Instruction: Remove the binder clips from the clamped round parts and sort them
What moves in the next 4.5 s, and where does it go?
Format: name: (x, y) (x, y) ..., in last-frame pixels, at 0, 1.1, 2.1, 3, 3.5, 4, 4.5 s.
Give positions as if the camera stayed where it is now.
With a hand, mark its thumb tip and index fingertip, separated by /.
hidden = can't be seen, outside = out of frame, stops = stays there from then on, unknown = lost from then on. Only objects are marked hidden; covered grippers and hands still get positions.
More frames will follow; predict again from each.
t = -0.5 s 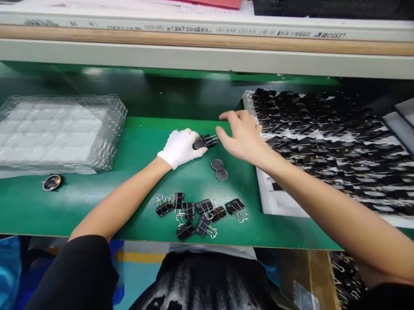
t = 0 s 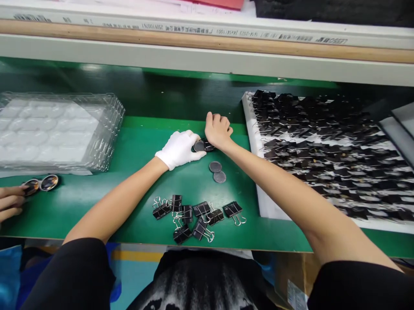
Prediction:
dark round disc part: (199, 146) (195, 148) (201, 145) (209, 144) (207, 143) (201, 144) (201, 146)
black binder clip: (209, 146) hidden (191, 143) (199, 142) (199, 141) (192, 143) (193, 145)
black binder clip: (233, 210) (232, 209) (217, 144) (219, 145) (217, 144) (211, 145) (211, 147)
left hand: (203, 152)/(196, 145) (196, 164)/(206, 135) (193, 150)/(185, 143) (201, 148)/(202, 139) (200, 146)/(201, 133) (188, 126)/(186, 146) (188, 127)/(187, 146)
right hand: (207, 114)/(208, 118) (237, 222)/(234, 210) (207, 129)/(210, 134) (219, 114)/(212, 116) (222, 105)/(210, 116) (200, 148)/(202, 145) (200, 148)/(201, 145)

